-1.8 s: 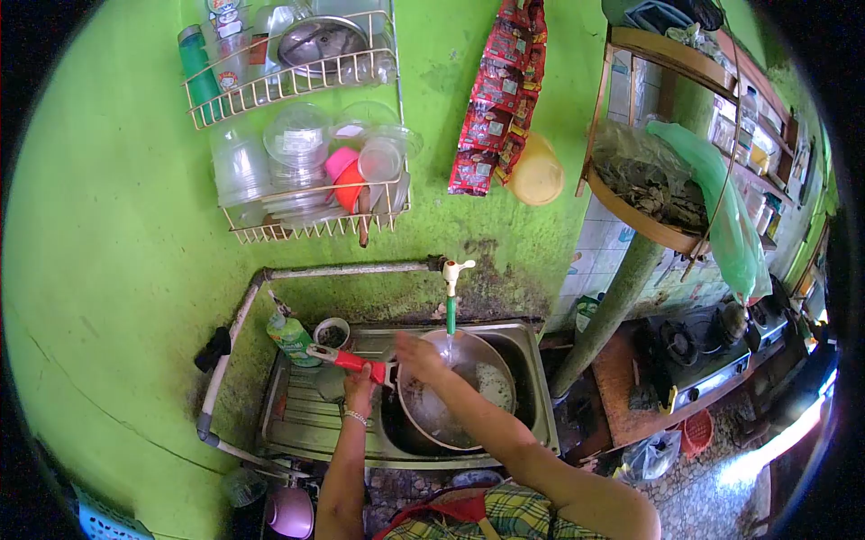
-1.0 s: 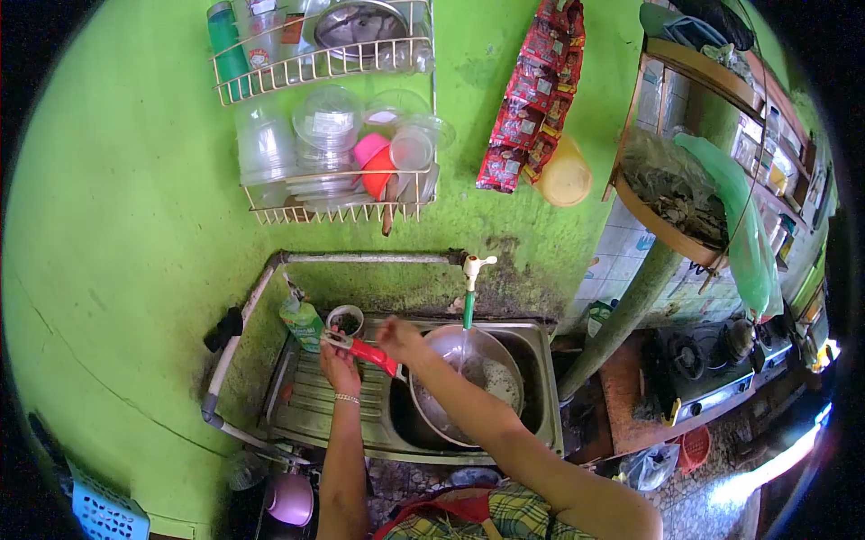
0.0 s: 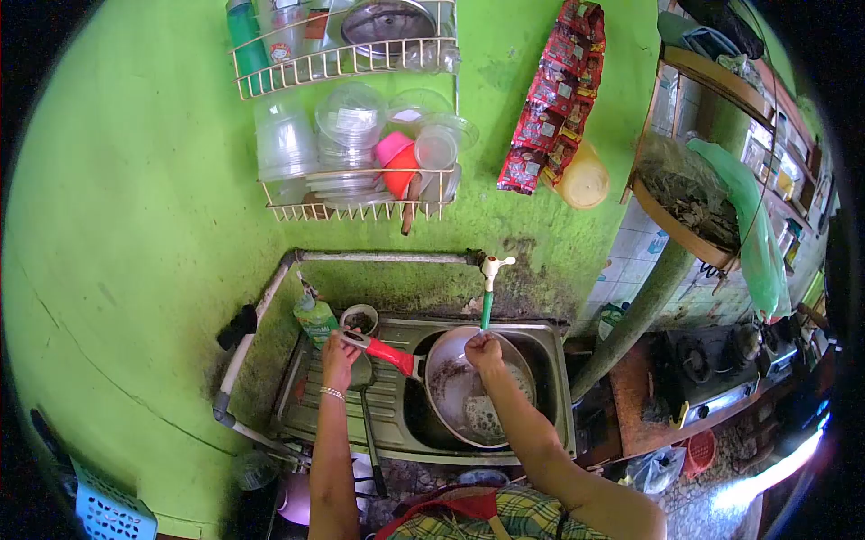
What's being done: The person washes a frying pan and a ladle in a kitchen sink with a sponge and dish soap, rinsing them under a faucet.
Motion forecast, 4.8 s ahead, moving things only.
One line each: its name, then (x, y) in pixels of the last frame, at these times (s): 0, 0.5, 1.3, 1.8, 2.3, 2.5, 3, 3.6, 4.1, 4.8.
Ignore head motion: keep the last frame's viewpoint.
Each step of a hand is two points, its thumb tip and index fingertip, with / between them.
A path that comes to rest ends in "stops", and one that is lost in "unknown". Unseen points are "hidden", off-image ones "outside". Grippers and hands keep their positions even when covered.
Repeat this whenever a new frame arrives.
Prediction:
left hand: (341, 332)/(347, 329) (330, 338)/(342, 333) (331, 332)/(339, 328) (346, 342)/(340, 332) (329, 338)/(338, 333) (326, 340)/(338, 335) (357, 348)/(369, 341) (371, 376)/(381, 369) (414, 370)/(417, 367) (476, 342)/(497, 350)
right hand: (486, 332)/(487, 337) (351, 315)/(341, 317) (490, 326)/(490, 332) (357, 322)/(349, 324) (486, 334)/(486, 338) (446, 325)/(449, 331) (375, 335)/(368, 331) (440, 348)/(432, 351) (483, 338)/(473, 336) (489, 337)/(477, 334)

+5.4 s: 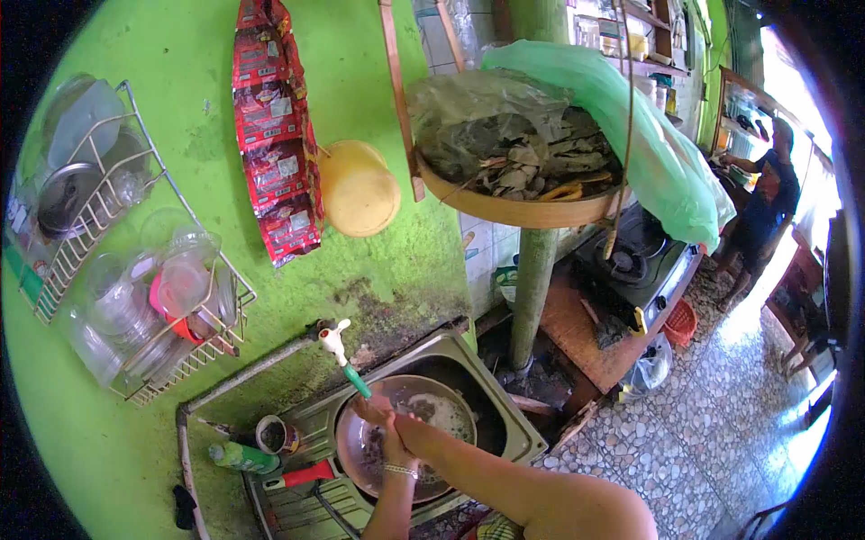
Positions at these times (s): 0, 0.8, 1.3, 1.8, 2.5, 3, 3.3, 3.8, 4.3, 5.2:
metal frying pan with red handle: (403, 440) (403, 440) (403, 440) (400, 440) (402, 436) (401, 439) (383, 455) (367, 461) (372, 433) (420, 384)
left hand: (386, 413)/(408, 413) (383, 396)/(394, 388) (375, 402)/(383, 398) (333, 448)/(335, 444) (303, 461)/(310, 458) (297, 435)/(296, 431) (291, 435)/(283, 426) (291, 460)/(274, 447) (304, 482)/(283, 468) (334, 457)/(349, 457)
right hand: (388, 386)/(375, 388) (384, 415)/(386, 399) (373, 404)/(375, 404) (361, 403)/(368, 408) (372, 388)/(366, 395) (376, 404)/(372, 409) (370, 399)/(364, 406) (406, 442)/(402, 442) (419, 422)/(417, 420) (502, 351)/(505, 335)

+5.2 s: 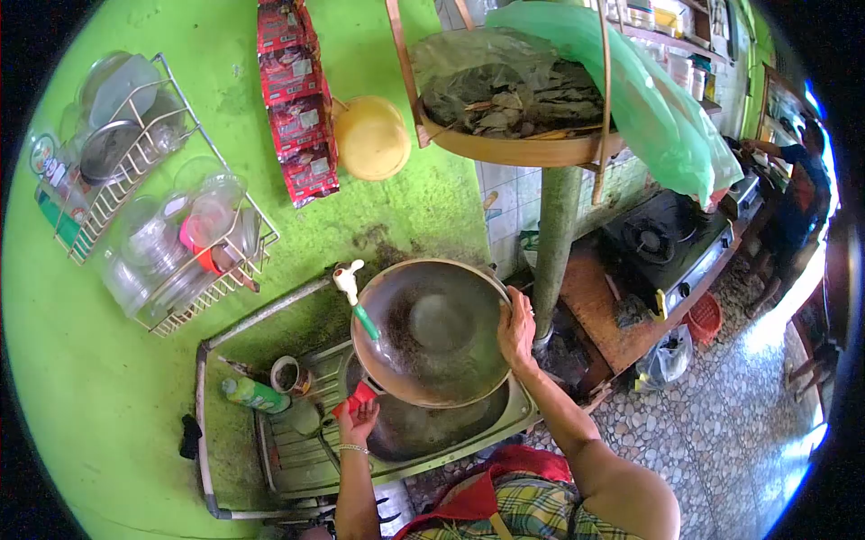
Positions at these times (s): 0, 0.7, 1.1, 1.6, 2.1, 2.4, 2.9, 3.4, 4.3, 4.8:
metal frying pan with red handle: (430, 335) (440, 335) (409, 341) (389, 370) (391, 392) (391, 395) (387, 397) (388, 394) (393, 399) (391, 402)
left hand: (339, 399)/(354, 401) (339, 378)/(351, 379) (297, 391)/(308, 392) (294, 425)/(296, 425) (300, 440)/(301, 442) (306, 446)/(306, 445) (305, 442)/(304, 441) (302, 436)/(298, 432) (312, 444)/(310, 443) (313, 449)/(312, 447)
right hand: (507, 306)/(512, 291) (519, 328)/(526, 316) (484, 327)/(489, 319) (453, 353)/(456, 348) (423, 384)/(413, 372) (425, 410)/(427, 407) (379, 445)/(371, 435) (372, 444)/(364, 440) (421, 391)/(425, 386) (404, 344)/(396, 342)

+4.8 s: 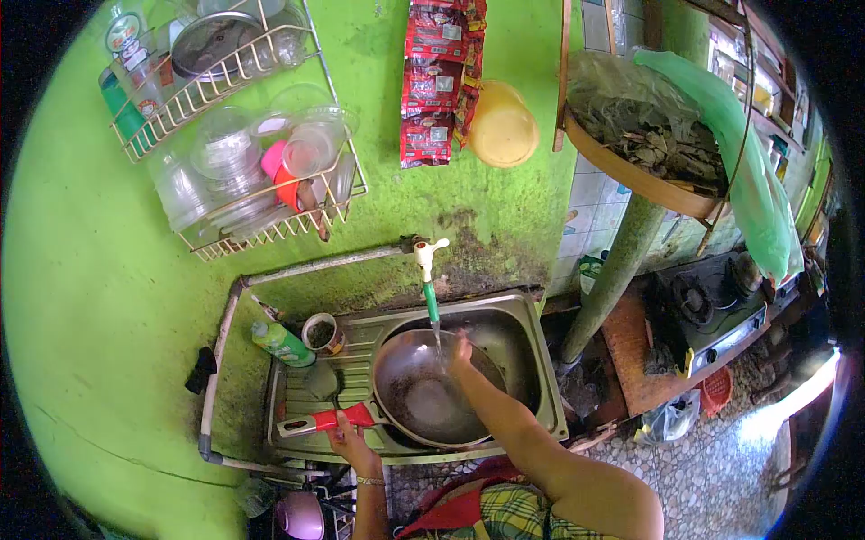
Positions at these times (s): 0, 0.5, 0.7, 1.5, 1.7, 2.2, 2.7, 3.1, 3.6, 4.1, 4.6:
metal frying pan with red handle: (434, 387) (442, 382) (444, 380) (448, 374) (451, 375) (448, 375) (449, 376) (453, 376) (451, 391) (459, 402) (448, 382)
left hand: (339, 417)/(337, 413) (353, 410)/(345, 406) (362, 412)/(352, 405) (361, 402)/(351, 400) (359, 403)/(350, 402) (357, 402)/(347, 402) (355, 400)/(348, 400) (362, 397)/(349, 388) (376, 381)/(364, 349) (411, 403)/(407, 396) (360, 405)/(376, 403)
right hand: (450, 333)/(442, 329) (409, 390)/(400, 371) (445, 374)/(443, 352) (465, 396)/(459, 380) (442, 360)/(443, 358) (464, 348)/(461, 351) (451, 425)/(449, 429) (453, 436)/(453, 426) (477, 370)/(481, 370) (456, 358)/(470, 362) (477, 284)/(464, 265)

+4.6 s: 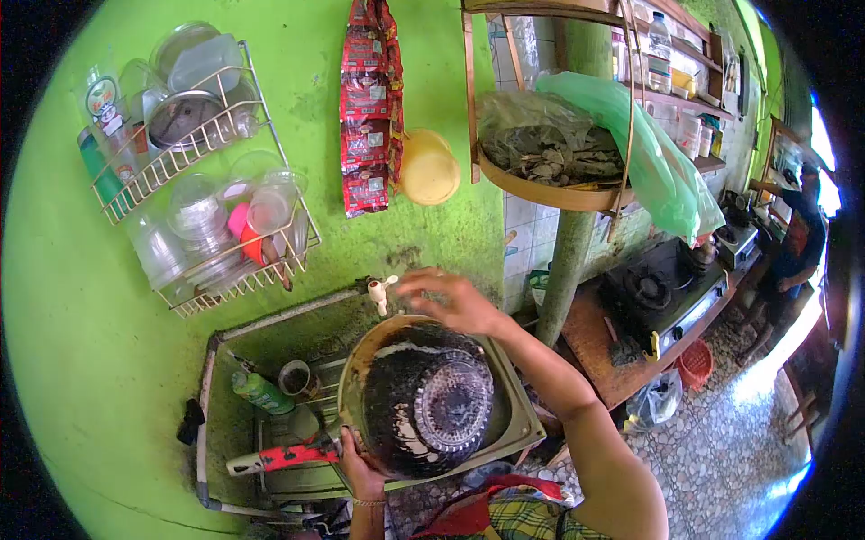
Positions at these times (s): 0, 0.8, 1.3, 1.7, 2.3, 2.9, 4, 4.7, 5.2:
metal frying pan with red handle: (415, 398) (427, 445) (429, 422) (418, 409) stops
left hand: (340, 429)/(354, 427) (358, 495)/(370, 474) (366, 439)/(377, 429) (359, 418)/(376, 410) stops
right hand: (419, 305)/(406, 291) (541, 373)/(534, 371) (546, 388)/(539, 388) (445, 357)/(434, 355) (393, 368)/(379, 368) (398, 373)/(383, 376) (395, 403)/(399, 413) (391, 375)/(398, 381) (397, 360)/(395, 367)

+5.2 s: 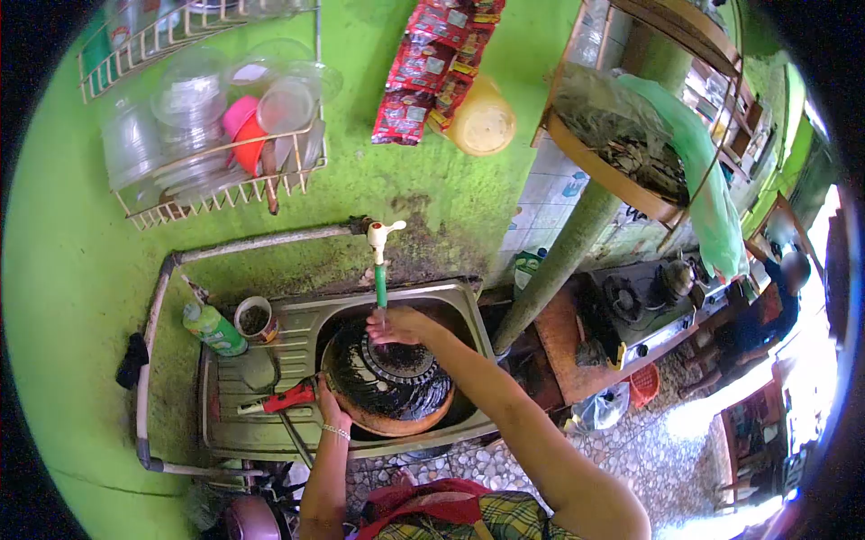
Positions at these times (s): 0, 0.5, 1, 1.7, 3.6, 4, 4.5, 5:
metal frying pan with red handle: (387, 377) (355, 374) (314, 355) (334, 349) (389, 363) stops
left hand: (325, 375)/(339, 369) (305, 390)/(316, 380) (282, 382)/(291, 375) (290, 384)/(306, 370) (362, 318)/(370, 311) (384, 302)/(386, 302) (389, 315)/(398, 311) (315, 355)/(313, 336)
right hand: (378, 317)/(374, 324) (392, 333)/(381, 332) (391, 324)/(379, 322) (448, 309)/(444, 304) (388, 320)/(380, 321) (418, 336)/(418, 332) (402, 242)/(400, 218) (399, 271)/(392, 241)

